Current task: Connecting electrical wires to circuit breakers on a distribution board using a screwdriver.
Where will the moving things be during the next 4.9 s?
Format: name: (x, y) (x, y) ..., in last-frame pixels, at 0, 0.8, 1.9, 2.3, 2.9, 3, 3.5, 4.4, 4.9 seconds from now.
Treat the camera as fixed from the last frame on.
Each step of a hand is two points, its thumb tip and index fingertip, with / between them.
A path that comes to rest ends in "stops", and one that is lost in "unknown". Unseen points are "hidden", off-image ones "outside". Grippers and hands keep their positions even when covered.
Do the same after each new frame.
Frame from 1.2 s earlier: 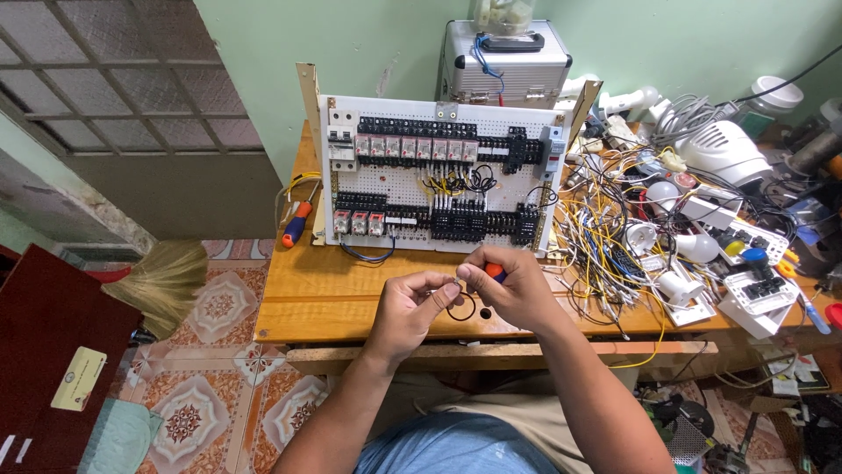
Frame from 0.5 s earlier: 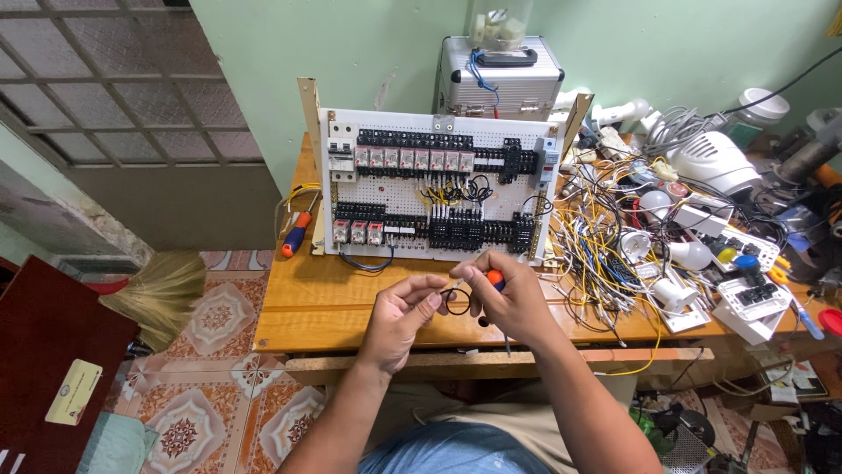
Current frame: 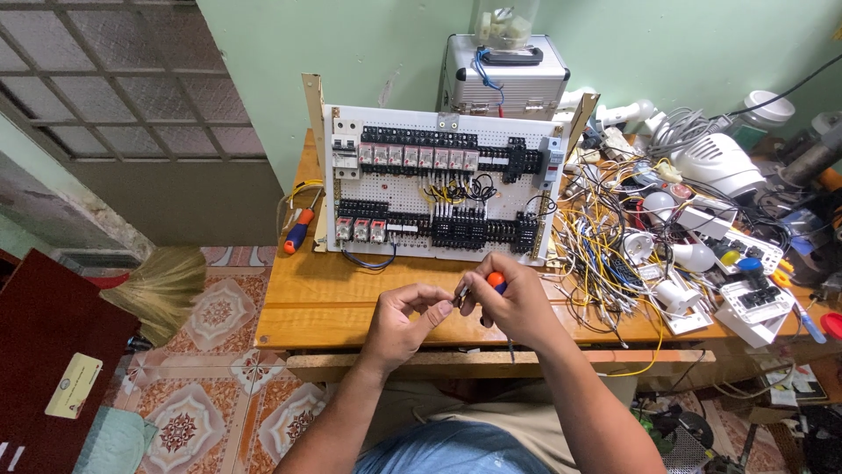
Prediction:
orange and blue screwdriver: (501, 303) (505, 324) (504, 331) stops
short looped black wire: (462, 298) (435, 269) (417, 199) (421, 202) (414, 203) (414, 204) (420, 200) stops
left hand: (453, 305)/(452, 296) (424, 272)/(421, 266) (404, 197)/(405, 194) (411, 198)/(410, 197) (401, 198)/(400, 197) (402, 196)/(401, 196) (409, 197)/(407, 195) stops
right hand: (464, 278)/(471, 290) (490, 264)/(484, 266) (494, 281)/(493, 283) stops

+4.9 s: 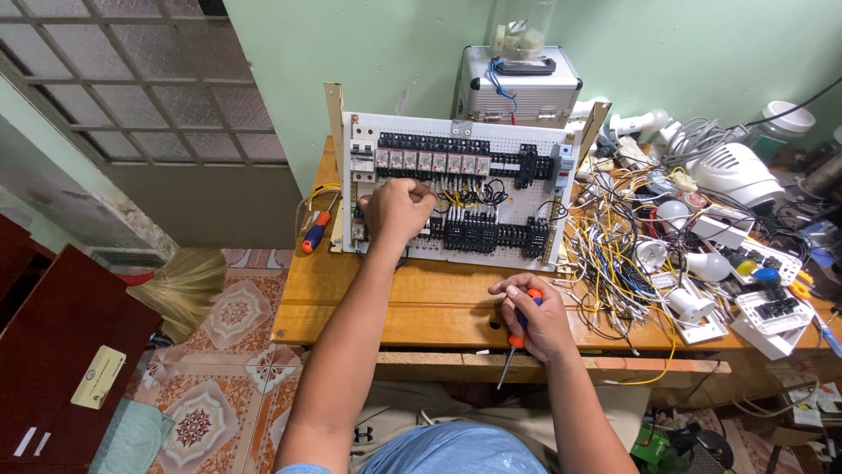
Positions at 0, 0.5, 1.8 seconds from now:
orange and blue screwdriver: (517, 336) (518, 335) (506, 307)

